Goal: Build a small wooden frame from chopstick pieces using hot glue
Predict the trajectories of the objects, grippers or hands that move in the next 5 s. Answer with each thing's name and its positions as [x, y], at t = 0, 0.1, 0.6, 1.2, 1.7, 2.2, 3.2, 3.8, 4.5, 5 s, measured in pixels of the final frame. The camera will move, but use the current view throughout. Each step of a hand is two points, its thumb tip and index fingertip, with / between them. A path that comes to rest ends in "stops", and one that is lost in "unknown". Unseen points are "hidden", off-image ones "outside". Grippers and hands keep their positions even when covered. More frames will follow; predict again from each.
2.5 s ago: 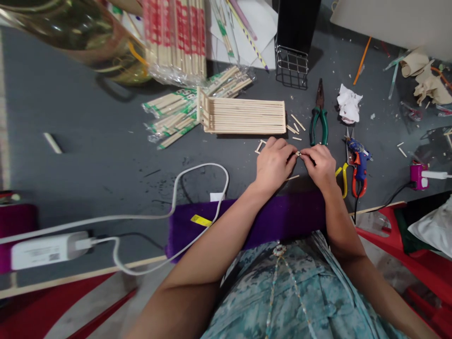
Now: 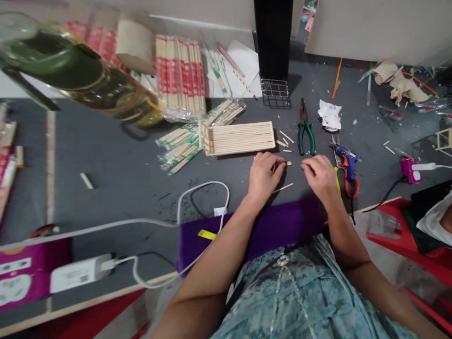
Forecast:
blue hot glue gun: [347, 159] [347, 159] [348, 160] [367, 153] [371, 153] [358, 159] [318, 169] stops
left hand: [283, 163]/[284, 165] [281, 160]/[282, 165] [268, 157]/[267, 151] [291, 170]/[288, 159] [291, 165]/[288, 158] stops
right hand: [306, 164]/[303, 167] [317, 163]/[316, 168] [346, 171]/[351, 171] [370, 173]/[376, 164] [355, 174]/[359, 165] [337, 173]/[338, 170] [310, 181]/[313, 180] [310, 179]/[315, 181] stops

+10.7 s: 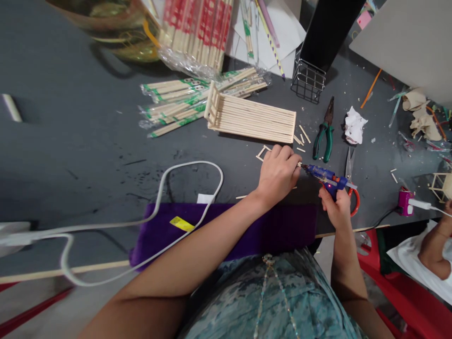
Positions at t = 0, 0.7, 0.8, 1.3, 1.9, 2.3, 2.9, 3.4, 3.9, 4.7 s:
blue hot glue gun: [328, 178] [329, 179] [328, 178] [378, 156] [359, 151] stops
right hand: [321, 189]/[322, 191] [323, 189]/[319, 190] [323, 189]/[319, 188] [380, 159]/[373, 160] [350, 158]/[359, 153] [303, 168]/[299, 167] stops

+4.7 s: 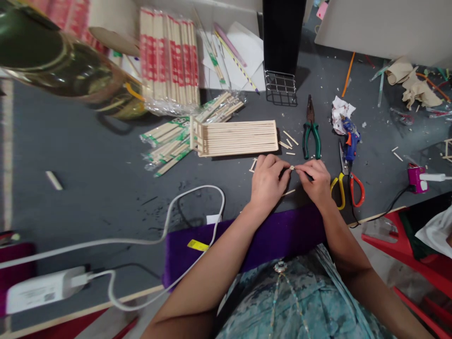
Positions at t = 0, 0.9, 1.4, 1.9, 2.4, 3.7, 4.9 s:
small wooden chopstick piece: [292, 168] [292, 168] [291, 169] [291, 168] [290, 166] [318, 160] [286, 167]
right hand: [299, 169]/[293, 169] [298, 169]/[293, 170] [297, 170]/[292, 171] [298, 171]/[291, 171] [298, 170]/[291, 169] [326, 153]/[317, 161] [289, 171]/[283, 163]

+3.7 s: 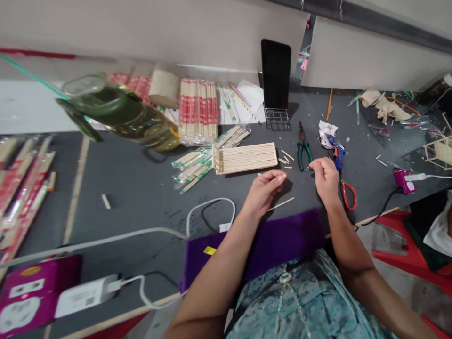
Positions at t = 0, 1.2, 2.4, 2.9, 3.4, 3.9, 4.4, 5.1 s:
small wooden chopstick piece: [309, 169] [283, 175] [286, 176] [292, 179] [296, 183] stops
left hand: [286, 178]/[285, 178] [283, 176]/[283, 179] [283, 176]/[285, 179] [286, 177]/[287, 176] [292, 183]/[293, 184] stops
right hand: [315, 162]/[309, 170] [286, 179]/[281, 173] [288, 178]/[284, 177] [294, 180]/[291, 178] [302, 182]/[299, 180] [298, 182]/[296, 183] stops

